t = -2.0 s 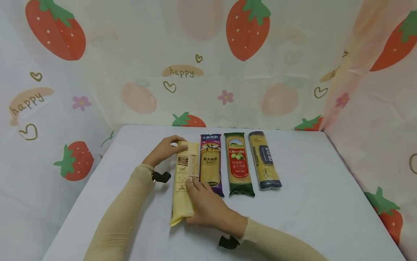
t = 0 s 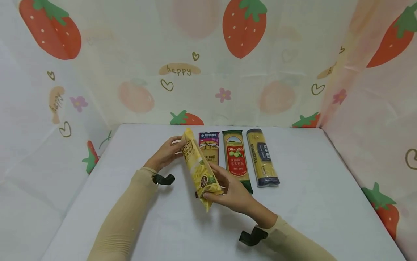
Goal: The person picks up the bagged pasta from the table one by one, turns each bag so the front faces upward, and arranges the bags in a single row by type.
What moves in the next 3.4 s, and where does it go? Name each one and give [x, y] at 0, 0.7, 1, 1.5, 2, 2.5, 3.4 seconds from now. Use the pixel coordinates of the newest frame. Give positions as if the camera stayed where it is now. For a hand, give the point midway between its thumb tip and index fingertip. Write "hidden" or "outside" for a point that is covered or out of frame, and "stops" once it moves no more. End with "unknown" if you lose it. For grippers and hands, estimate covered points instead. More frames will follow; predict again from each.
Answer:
yellow bag of spaghetti: [201, 169] [203, 165] [200, 166] [193, 164] [186, 162] [182, 160] [180, 161]
right hand: [203, 174] [206, 171] [204, 175] [198, 175] [192, 174] [185, 172] [181, 172]

